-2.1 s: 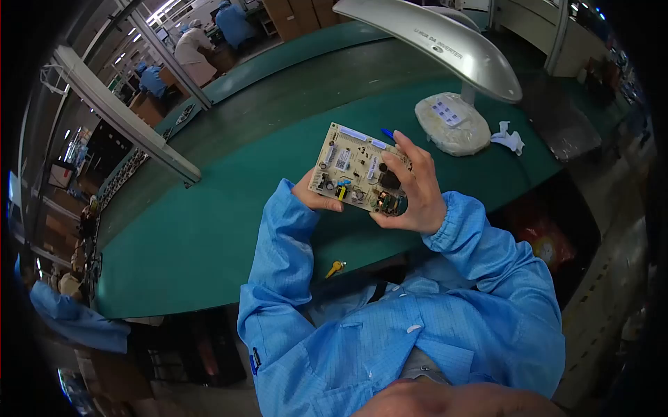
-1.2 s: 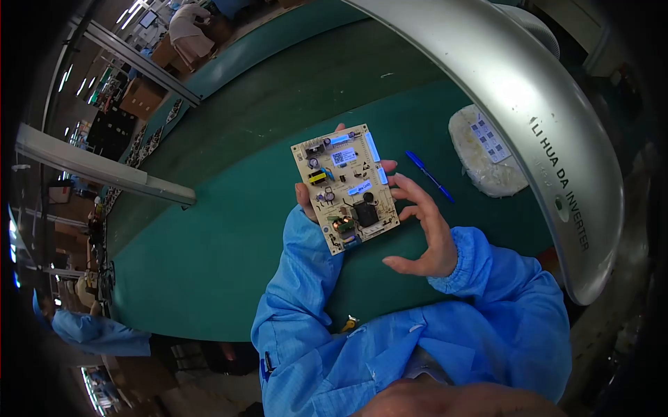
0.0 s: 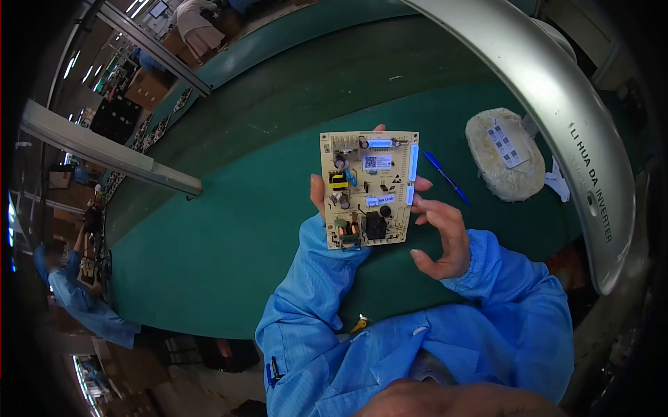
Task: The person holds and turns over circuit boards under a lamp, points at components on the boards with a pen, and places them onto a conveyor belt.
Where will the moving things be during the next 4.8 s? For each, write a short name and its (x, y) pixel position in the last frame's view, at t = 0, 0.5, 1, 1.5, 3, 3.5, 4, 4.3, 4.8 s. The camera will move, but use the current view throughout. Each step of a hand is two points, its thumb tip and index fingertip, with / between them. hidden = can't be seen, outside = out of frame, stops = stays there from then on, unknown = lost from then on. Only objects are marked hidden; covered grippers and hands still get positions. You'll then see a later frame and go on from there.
beige and green circuit board: (368, 190) (369, 192) (370, 193) (370, 189) (372, 189) (373, 189) (377, 189) (379, 185) (375, 178)

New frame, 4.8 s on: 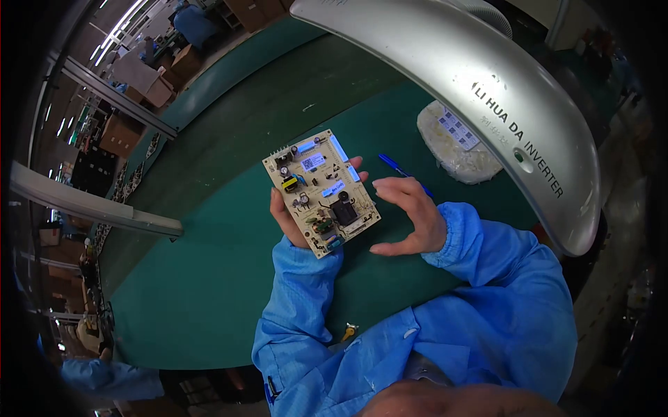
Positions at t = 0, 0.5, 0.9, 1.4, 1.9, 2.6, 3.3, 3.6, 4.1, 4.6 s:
beige and green circuit board: (322, 193) (348, 203) (351, 204) (350, 204) (350, 204) (353, 184) (374, 155) (373, 162) (340, 141) (331, 156)
blue pen: (402, 173) (402, 173) (402, 173) (402, 173) (402, 173) (402, 173) (404, 171) (405, 170) (407, 169) (455, 172)
left hand: (268, 186)/(323, 147) (300, 194)/(337, 144) (301, 190)/(340, 146) (305, 194)/(342, 146) (301, 191)/(345, 145) (298, 177)/(337, 151) (350, 210)/(300, 140) (354, 220)/(306, 142) (336, 210)/(267, 152) (329, 222)/(261, 164)
right hand: (376, 248)/(382, 190) (385, 250)/(395, 201) (385, 253)/(397, 206) (386, 258)/(396, 212) (386, 256)/(393, 211) (393, 227)/(393, 190) (437, 161)/(438, 136) (433, 156)/(415, 143) (413, 184)/(419, 175) (434, 160)/(441, 153)

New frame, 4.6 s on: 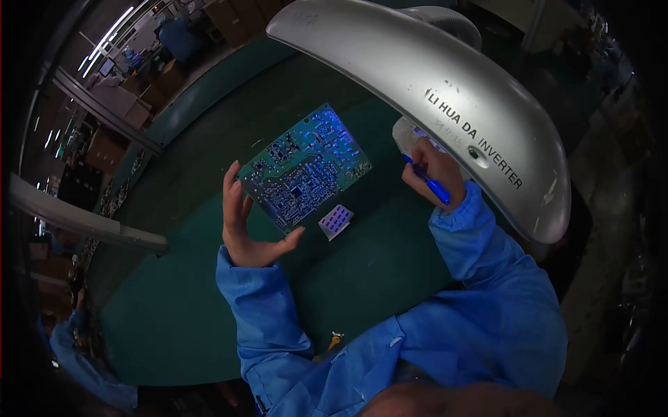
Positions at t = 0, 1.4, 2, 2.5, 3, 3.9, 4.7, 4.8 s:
beige and green circuit board: (305, 170) (355, 173) (353, 178) (348, 180) (352, 178) (354, 176) (370, 186) (369, 190)
blue pen: (427, 179) (436, 178) (437, 177) (429, 178) (426, 180) (437, 184) (441, 165) (431, 174)
left hand: (306, 233)/(240, 179) (342, 229)/(296, 179) (347, 239)/(293, 184) (342, 255)/(267, 177) (336, 256)/(265, 170) (334, 236)/(282, 175) (341, 229)/(297, 175) (346, 241)/(305, 185)
right hand: (407, 169)/(413, 163) (415, 166)/(416, 149) (415, 165)/(417, 146) (407, 181)/(411, 147) (399, 205)/(412, 151) (393, 210)/(411, 159) (412, 145)/(409, 144) (402, 152)/(400, 154)

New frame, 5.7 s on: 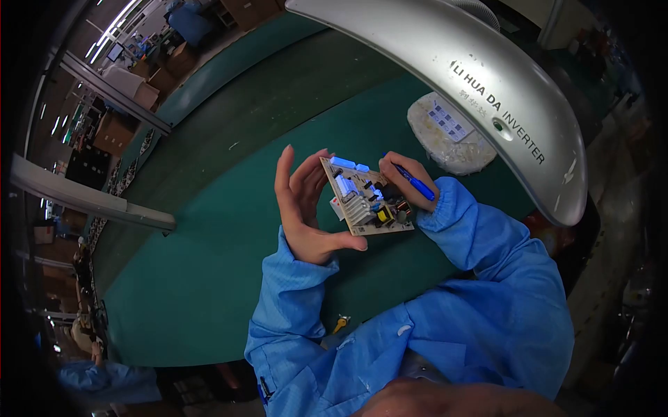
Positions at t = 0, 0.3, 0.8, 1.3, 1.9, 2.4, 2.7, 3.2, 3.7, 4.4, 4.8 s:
beige and green circuit board: (365, 198) (358, 190) (320, 187) (309, 197) (312, 200) (307, 203) (312, 202) (323, 225) stops
blue pen: (412, 180) (413, 178) (413, 186) (385, 203) (381, 212) (380, 214) (385, 211) (400, 179) (396, 180) (384, 208) (383, 209)
left hand: (369, 252)/(286, 149) (323, 222)/(274, 144) (244, 177)/(285, 149) (256, 181)/(307, 154) (259, 181)/(312, 152) (253, 177)/(305, 148) (260, 176)/(312, 150) (253, 186)/(323, 159) (254, 192)/(326, 161) (264, 182)/(326, 157) (271, 173)/(336, 157)
right hand: (379, 164)/(384, 174) (383, 164)/(390, 178) (378, 195)/(381, 187) (346, 217)/(361, 196) (349, 232)/(363, 206) (345, 236)/(363, 210) (356, 243)/(360, 205) (348, 191)/(349, 180) (344, 187)/(347, 181) (354, 205)/(342, 188) (358, 205)/(344, 194)

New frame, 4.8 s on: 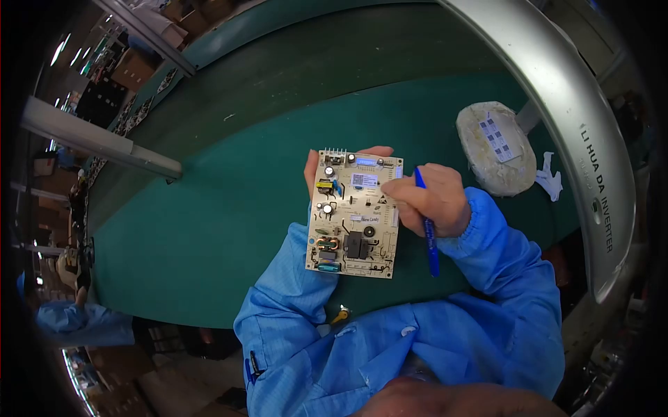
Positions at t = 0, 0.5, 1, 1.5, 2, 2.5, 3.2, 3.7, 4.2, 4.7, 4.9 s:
beige and green circuit board: (355, 214) (320, 193) (315, 204) (315, 200) (317, 198) (332, 193) (317, 171) (275, 103) (269, 93) stops
blue pen: (427, 221) (587, 346) (557, 371) (524, 391) (436, 237) (438, 229) (436, 222) (436, 215) (434, 214) (434, 216) (439, 204)
left hand: (307, 146)/(384, 147) (269, 141)/(348, 145) (266, 142)/(350, 166) (260, 142)/(346, 153) (265, 136)/(352, 146) (269, 139)/(353, 133) (256, 125)/(309, 114) (294, 126)/(243, 110) (304, 119)/(288, 114) (302, 114)/(279, 106) (306, 119)/(285, 107)
right hand: (398, 207)/(392, 195) (504, 377)/(530, 351) (474, 399)/(517, 380) (467, 383)/(523, 361) (409, 224)/(416, 217) (411, 217)/(414, 208) (410, 210)/(413, 200) (412, 205)/(414, 192) (409, 206)/(412, 195) (412, 210)/(412, 200) (424, 194)/(427, 181)

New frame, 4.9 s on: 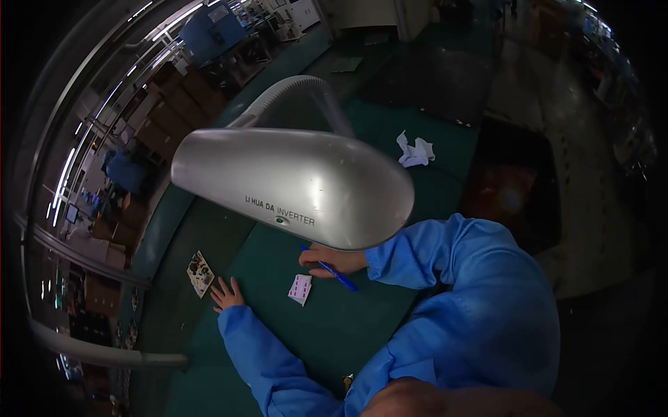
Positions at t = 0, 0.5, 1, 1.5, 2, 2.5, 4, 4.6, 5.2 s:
blue pen: (330, 269) (346, 233) (360, 195) (353, 222) (323, 260) (324, 275) (333, 254) (335, 242) (333, 232)
sheet of red arrow stickers: (300, 289) (300, 289) (300, 289) (300, 289) (308, 277) (314, 288) (322, 286) (318, 270) (317, 258)
left hand: (233, 278)/(218, 278) (274, 326)/(253, 313) (277, 324)/(256, 310) unknown
right hand: (313, 273)/(308, 264) (322, 236)/(316, 223) (345, 188)/(340, 181) (337, 215)/(330, 212) (312, 269)/(302, 252) (314, 290)/(308, 274) (316, 270)/(315, 261) (314, 253)/(315, 244) (318, 232)/(316, 227)

